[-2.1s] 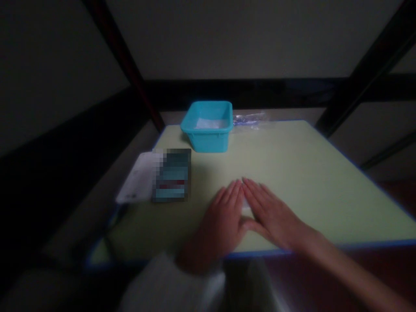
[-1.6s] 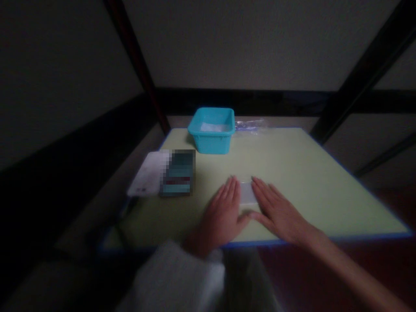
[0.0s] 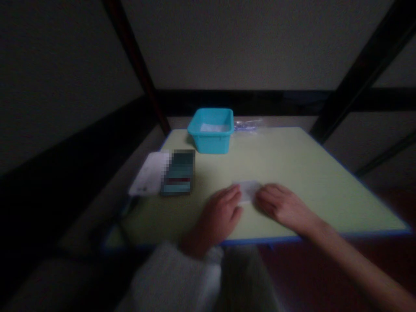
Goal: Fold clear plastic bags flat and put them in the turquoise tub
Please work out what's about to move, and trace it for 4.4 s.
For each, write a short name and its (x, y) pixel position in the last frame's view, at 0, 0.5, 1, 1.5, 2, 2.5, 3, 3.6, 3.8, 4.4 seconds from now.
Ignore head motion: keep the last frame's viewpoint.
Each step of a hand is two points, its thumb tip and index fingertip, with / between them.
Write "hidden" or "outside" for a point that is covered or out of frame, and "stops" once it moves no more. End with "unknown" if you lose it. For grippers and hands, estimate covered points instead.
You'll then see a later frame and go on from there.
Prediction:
clear plastic bag: (248, 192) (245, 189) (250, 197) (245, 195) (246, 195) (246, 196) (245, 194) (238, 191) (236, 184) (236, 163)
left hand: (240, 208)/(245, 197) (235, 204)/(242, 194) (237, 199)/(232, 203) (234, 196)/(230, 195) (234, 198)/(238, 192) (235, 201)/(237, 186) (234, 200)/(237, 183) (229, 198)/(229, 180) (227, 192)/(226, 174) (223, 163)/(219, 154)
right hand: (259, 203)/(257, 207) (259, 198)/(253, 198) (259, 188)/(259, 191) (252, 193)/(250, 191) (251, 193)/(250, 190) (250, 197)/(248, 190) (249, 195)/(245, 188) (242, 190)/(238, 186) (239, 184)/(235, 179) (240, 161)/(238, 158)

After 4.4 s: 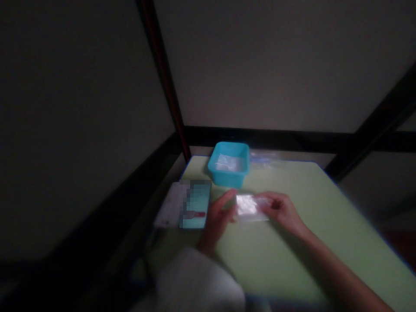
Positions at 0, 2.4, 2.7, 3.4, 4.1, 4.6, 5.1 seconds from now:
clear plastic bag: (251, 206) (261, 218) (266, 214) (254, 176) (248, 181) stops
turquoise plastic tub: (229, 164) (250, 171) (252, 173) (257, 177) (261, 179) stops
left hand: (239, 206)/(235, 192) (233, 192)/(230, 186) unknown
right hand: (256, 208)/(254, 202) (265, 217)/(261, 210) (269, 209)/(267, 203) (263, 174)/(263, 163) (249, 180)/(251, 172) stops

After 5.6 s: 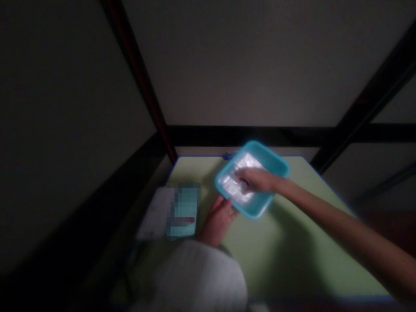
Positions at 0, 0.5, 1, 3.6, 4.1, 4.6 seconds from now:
turquoise plastic tub: (252, 179) (253, 180) (253, 180) hidden (216, 166) (216, 167)
clear plastic bag: hidden hidden hidden (264, 173) (267, 193) (267, 201)
right hand: (245, 193)/(240, 186) (241, 189)/(235, 186) (245, 190)/(229, 190) (257, 193)/(255, 183) (272, 225)/(266, 210) (270, 236)/(263, 223)

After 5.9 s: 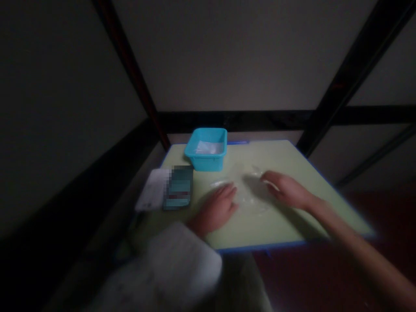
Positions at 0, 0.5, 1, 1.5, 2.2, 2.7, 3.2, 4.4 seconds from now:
clear plastic bag: (246, 189) (249, 189) (247, 195) (248, 200) (248, 201) (247, 197) stops
left hand: (236, 207)/(239, 192) (237, 199)/(240, 187) (239, 207)/(238, 188) (241, 205)/(236, 192) (234, 198)/(231, 182) (225, 199)/(222, 184) (225, 196)/(222, 181) (216, 178)/(239, 188)
right hand: (266, 187)/(258, 188) (225, 187)/(215, 179) (237, 183)/(232, 172) (241, 185)/(240, 172) (237, 184)/(233, 174) (249, 177)/(246, 167) (257, 174)/(256, 163) (255, 168)/(258, 172)

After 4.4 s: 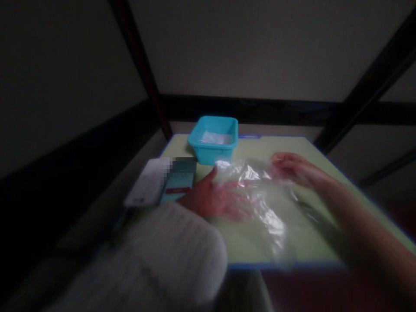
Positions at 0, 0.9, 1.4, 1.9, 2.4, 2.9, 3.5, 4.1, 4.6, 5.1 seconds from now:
clear plastic bag: (261, 198) (263, 205) (266, 211) (267, 214) (269, 214) (264, 211) (261, 200) stops
left hand: (225, 173)/(251, 186) (242, 213)/(251, 195) (243, 213)/(252, 198) (254, 195)/(257, 182) (263, 188)/(257, 174) (239, 189)/(235, 174) (241, 186)/(233, 170) (255, 194)/(247, 176) (245, 190)/(237, 174) (243, 191)/(234, 173)
right hand: (274, 164)/(277, 169) (266, 179)/(258, 177) (271, 172)/(264, 170) unknown

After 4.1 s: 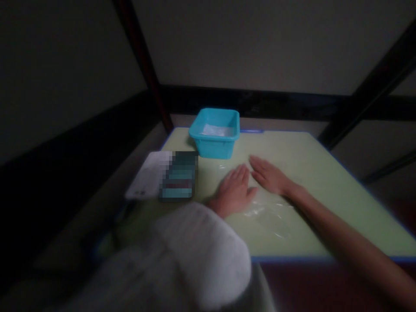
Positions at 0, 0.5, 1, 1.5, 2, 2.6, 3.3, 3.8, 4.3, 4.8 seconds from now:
left hand: (256, 189)/(249, 171) (246, 184)/(238, 168) (244, 186)/(235, 167) (257, 193)/(251, 173) (251, 193)/(241, 171) (249, 193)/(241, 172) (248, 188)/(241, 167) (253, 193)/(250, 176) (240, 191)/(234, 170) (243, 199)/(236, 172)
right hand: (251, 173)/(247, 161) (265, 167)/(261, 155) (280, 160)/(279, 152) (257, 189)/(256, 171) (277, 189)/(279, 171) (253, 198)/(253, 175) unknown

